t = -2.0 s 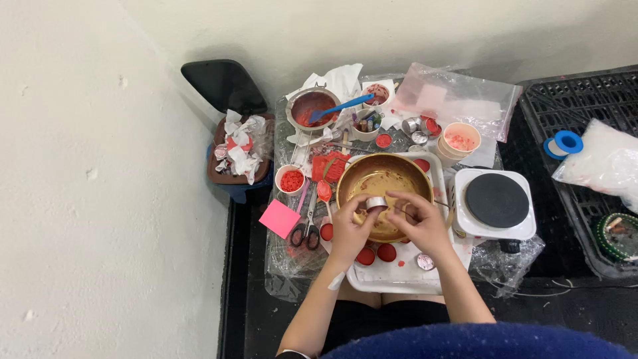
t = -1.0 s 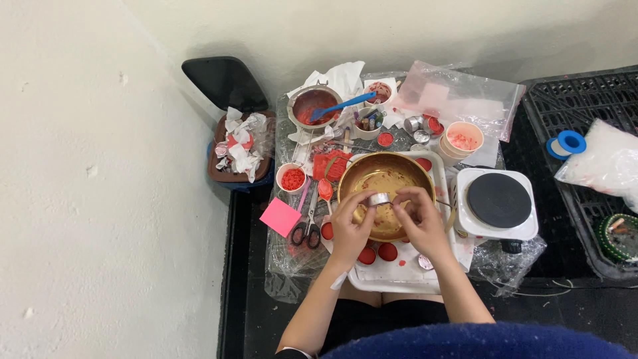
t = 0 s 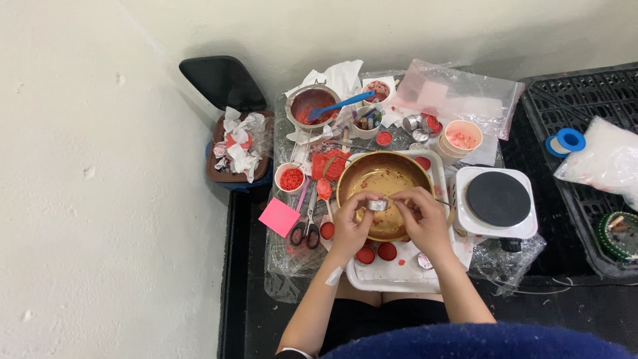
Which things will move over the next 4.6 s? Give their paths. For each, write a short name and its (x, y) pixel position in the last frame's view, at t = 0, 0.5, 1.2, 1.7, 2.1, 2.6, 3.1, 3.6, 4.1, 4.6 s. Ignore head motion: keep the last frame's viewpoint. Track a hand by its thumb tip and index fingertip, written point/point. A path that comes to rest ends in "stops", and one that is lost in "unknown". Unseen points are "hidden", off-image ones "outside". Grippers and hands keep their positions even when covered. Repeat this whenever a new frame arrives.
red tealight candle in metal cup: (377, 205) (368, 239) (416, 259) (409, 261) stops
red tealight candle in metal cup: (387, 251) (387, 251) hidden hidden (381, 190) (375, 189) (373, 192) (375, 194) (373, 198) (370, 197)
left hand: (373, 206)/(377, 197) (378, 235)/(378, 225) (412, 264)/(415, 243) (394, 271)/(399, 253) (387, 199)/(384, 182) (377, 195)/(376, 176) (362, 185)/(383, 182) (366, 186)/(381, 190) (363, 189)/(377, 202) (359, 186)/(377, 195)
right hand: (397, 203)/(395, 198) (425, 212)/(429, 205) (420, 210)/(417, 200) (412, 205)/(416, 202) (399, 189)/(388, 176) (389, 193)/(383, 182) (391, 194)/(390, 186) (390, 196)/(389, 190) (394, 192)/(388, 187) (388, 198)/(384, 192)

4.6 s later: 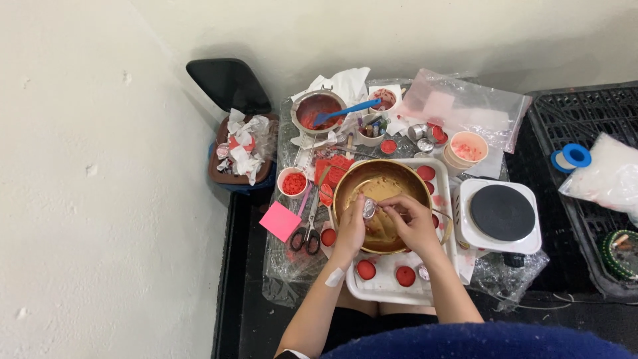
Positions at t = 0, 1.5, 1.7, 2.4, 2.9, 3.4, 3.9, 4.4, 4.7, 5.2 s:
left hand: (358, 197)/(375, 206) (370, 205)/(378, 219) (362, 200)/(377, 212) (365, 201)/(378, 191) (366, 202)/(380, 192) (365, 201)/(379, 194) (365, 201)/(379, 194) (361, 200)/(373, 188) (368, 205)/(372, 187) (376, 209)/(373, 187)

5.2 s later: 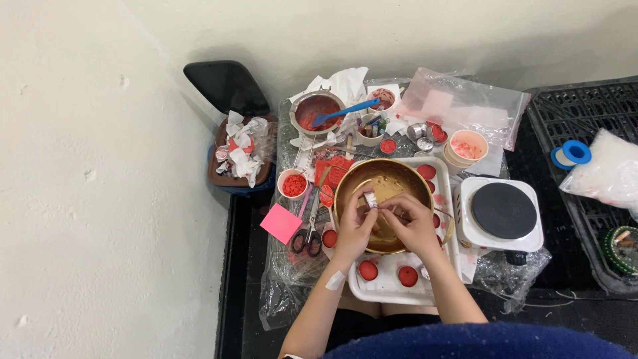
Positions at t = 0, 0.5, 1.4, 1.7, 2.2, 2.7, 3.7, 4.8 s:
left hand: (376, 210)/(372, 188) (375, 211)/(369, 192) (374, 209)/(370, 189) (374, 209)/(370, 187) (374, 212)/(374, 194) (373, 215)/(371, 195) (373, 212)/(371, 193) (356, 198)/(373, 192)

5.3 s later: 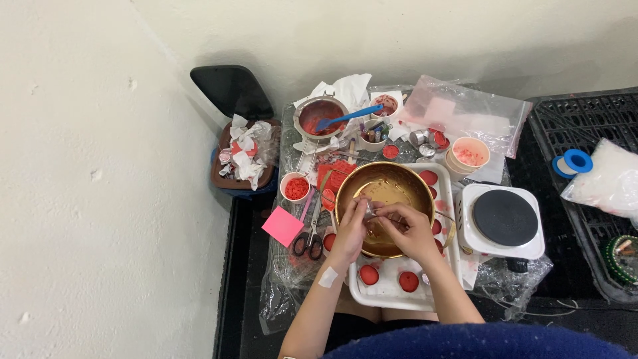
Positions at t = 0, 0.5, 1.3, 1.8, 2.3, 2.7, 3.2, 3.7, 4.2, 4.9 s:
left hand: (361, 201)/(369, 197) (366, 204)/(374, 201) (374, 208)/(379, 207) (376, 216)/(378, 207) (377, 221)/(366, 205) (377, 219)/(364, 203) (378, 220)/(367, 204) (376, 218)/(363, 199) (378, 219)/(365, 198) (379, 220)/(373, 198)

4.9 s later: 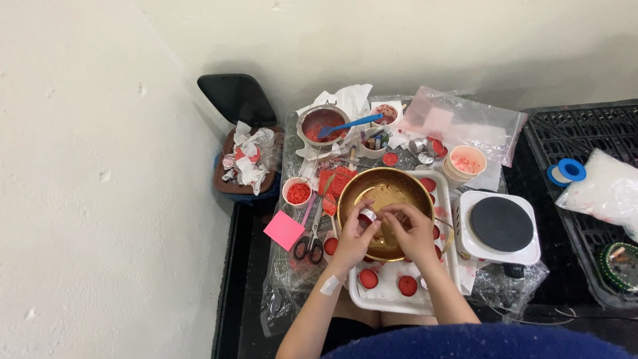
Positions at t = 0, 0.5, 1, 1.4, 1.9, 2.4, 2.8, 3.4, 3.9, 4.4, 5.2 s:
red tealight candle in metal cup: (367, 217) (353, 231) (373, 269) (387, 275) (388, 269) stops
red tealight candle in metal cup: (368, 278) (368, 278) (369, 278) (370, 277) (372, 277) (374, 240) (377, 200) stops
left hand: (378, 223)/(373, 201) (366, 227)/(361, 223) (385, 281)/(375, 260) (390, 292)/(388, 262) (373, 287)/(379, 263) (380, 250)/(370, 224) (371, 206)/(376, 189) (370, 200)/(376, 191) (377, 200)/(372, 196) stops
right hand: (387, 216)/(386, 210) (390, 237)/(396, 234) (403, 254)/(410, 252) (409, 271)/(408, 259) (391, 288)/(391, 264) (394, 282)/(402, 259) (403, 205)/(400, 195) (389, 207)/(388, 199) (391, 204)/(390, 198) (391, 203)/(390, 197) (396, 200)/(395, 196)

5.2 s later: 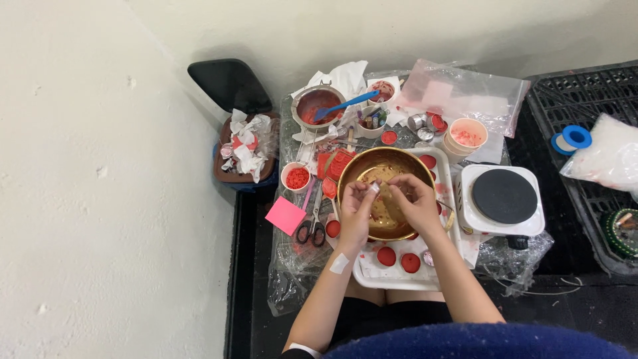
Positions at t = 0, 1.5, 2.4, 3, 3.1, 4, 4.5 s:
right hand: (392, 189)/(390, 184) (384, 190)/(383, 188) (383, 201)/(378, 194) stops

